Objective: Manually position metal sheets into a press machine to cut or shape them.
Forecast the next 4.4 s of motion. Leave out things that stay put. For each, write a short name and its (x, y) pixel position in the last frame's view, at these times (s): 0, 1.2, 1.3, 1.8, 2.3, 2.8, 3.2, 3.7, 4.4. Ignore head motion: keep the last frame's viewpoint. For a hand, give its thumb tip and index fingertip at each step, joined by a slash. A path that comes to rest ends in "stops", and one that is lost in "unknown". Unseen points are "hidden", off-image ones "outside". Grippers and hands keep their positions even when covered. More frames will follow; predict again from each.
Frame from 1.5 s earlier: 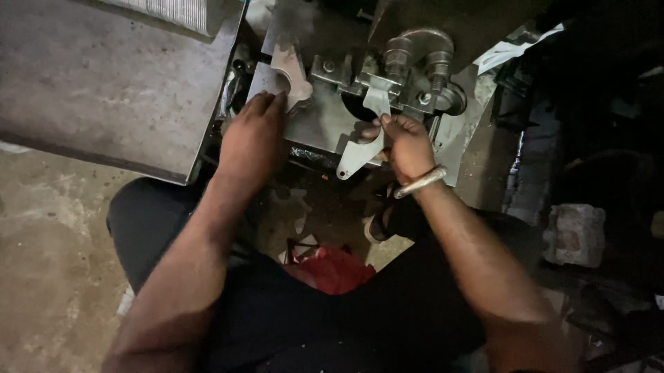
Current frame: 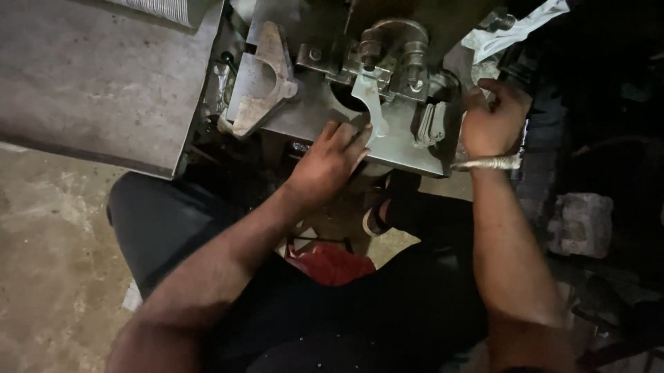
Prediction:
curved flat metal plate: (375, 116) (367, 120) (366, 121) (371, 122) (424, 113) stops
curved flat metal plate: (282, 81) (282, 81) (282, 81) (355, 142) (379, 110) (378, 110) (373, 108) (335, 156) (374, 130)
left hand: (365, 154)/(370, 124) (268, 120)/(272, 89) (269, 123)/(276, 91) (341, 159)/(352, 137) (366, 150)/(374, 122) (363, 152)/(373, 124) (362, 148)/(368, 124) (334, 168)/(332, 144) (276, 125)/(275, 98)
right hand: (473, 93)/(479, 85) (375, 106)/(369, 116) (373, 107)/(366, 117) (376, 113)/(375, 122) (490, 82)/(492, 80) (490, 72)/(489, 68) (450, 107)/(462, 89) (360, 176)/(355, 165) (379, 118)/(372, 128)

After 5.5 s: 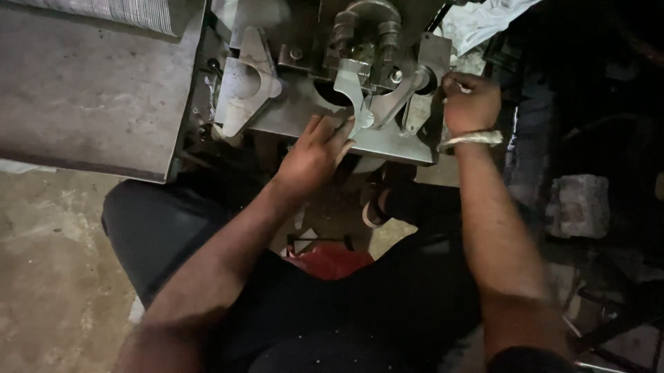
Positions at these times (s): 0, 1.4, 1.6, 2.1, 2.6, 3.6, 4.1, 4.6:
curved flat metal plate: (360, 109) (362, 114) (360, 113) (367, 120) (427, 111) hidden hidden hidden
curved flat metal plate: (268, 81) (268, 81) (268, 81) (328, 107) (363, 109) (338, 115) (360, 113) (364, 112)
left hand: (350, 147)/(354, 118) (268, 116)/(263, 90) (257, 114)/(258, 90) (305, 138)/(316, 112) (354, 144)/(357, 118) (306, 121)/(302, 95) (257, 109)/(261, 87) (262, 114)/(266, 89)
right hand: (449, 78)/(454, 72) (364, 95)/(355, 106) (362, 97)/(353, 107) (372, 117)/(369, 113) (458, 74)/(455, 71) (354, 135)/(352, 136) (363, 96)/(354, 106) (368, 108)/(363, 108)

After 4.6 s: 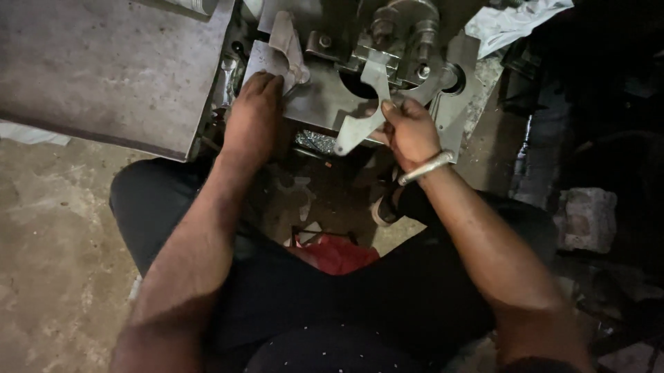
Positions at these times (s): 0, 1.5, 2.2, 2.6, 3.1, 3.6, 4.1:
curved flat metal plate: (381, 107) (442, 102) hidden hidden hidden hidden hidden
curved flat metal plate: (296, 64) (383, 90) (373, 94) (382, 109) (380, 106) (380, 110) (447, 109)
curved flat metal plate: hidden (291, 59) (291, 59) (291, 59) (295, 58) (361, 110) (382, 99)
left hand: (276, 103)/(282, 78) (370, 132)/(379, 111) (370, 138)/(371, 118) (289, 86)/(278, 66) (287, 104)/(288, 70) (340, 142)/(350, 116) (366, 142)/(373, 115)
right hand: (386, 102)/(380, 102) (485, 69)/(496, 58) (380, 130)/(369, 98) (387, 95)/(376, 106) (382, 91)/(372, 101) (386, 104)/(385, 112) (474, 74)/(479, 69)

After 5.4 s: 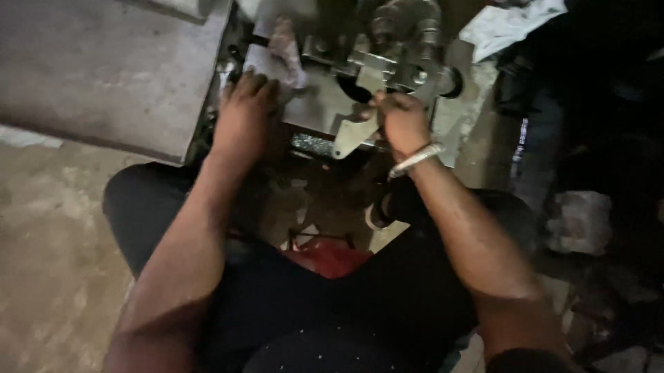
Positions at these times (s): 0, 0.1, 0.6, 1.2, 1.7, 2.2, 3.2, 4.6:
curved flat metal plate: (373, 110) (376, 106) (385, 108) (462, 109) hidden hidden hidden hidden
rust-spotted curved metal plate: (293, 68) (293, 68) (320, 78) (384, 95) (386, 101) (368, 127) (382, 110) (451, 103)
rust-spotted curved metal plate: hidden hidden hidden (298, 67) (298, 67) (298, 67) (310, 62) (389, 93)
left hand: (279, 112)/(273, 80) (279, 108)/(276, 83) (326, 120)/(334, 98) (366, 137)/(379, 110) (368, 141)/(381, 113) (365, 144)/(368, 118) (306, 106)/(311, 75) (372, 137)/(383, 106)
right hand: (375, 91)/(369, 103) (381, 88)/(374, 102) (394, 92)/(387, 103) (503, 73)/(501, 74) (496, 85)/(510, 81) (380, 145)/(375, 127) (386, 91)/(381, 99) (495, 71)/(508, 62)

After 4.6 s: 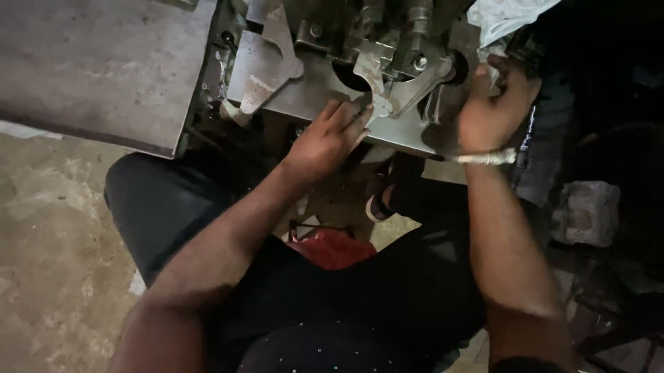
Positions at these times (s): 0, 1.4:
left hand: (362, 139)/(372, 107) (280, 96)/(276, 72)
right hand: (482, 71)/(494, 62) (375, 88)/(368, 96)

